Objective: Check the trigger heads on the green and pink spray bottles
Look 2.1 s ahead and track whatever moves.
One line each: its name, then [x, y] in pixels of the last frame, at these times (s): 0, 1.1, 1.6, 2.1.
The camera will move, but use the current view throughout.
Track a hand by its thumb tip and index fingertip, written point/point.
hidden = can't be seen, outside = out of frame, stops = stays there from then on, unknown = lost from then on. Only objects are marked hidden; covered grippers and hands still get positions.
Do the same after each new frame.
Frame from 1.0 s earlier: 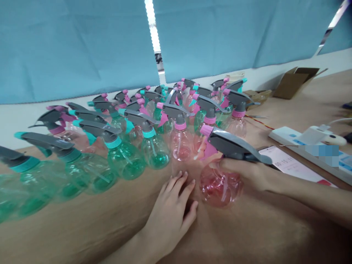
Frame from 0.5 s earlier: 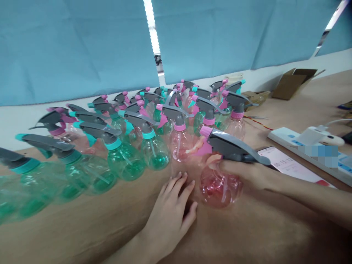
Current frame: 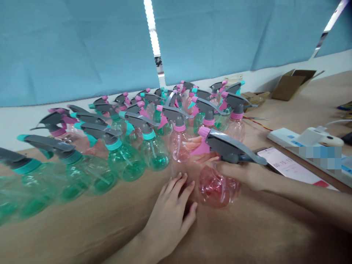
right hand: [211, 165]/[207, 164] [198, 161]/[204, 164] unknown

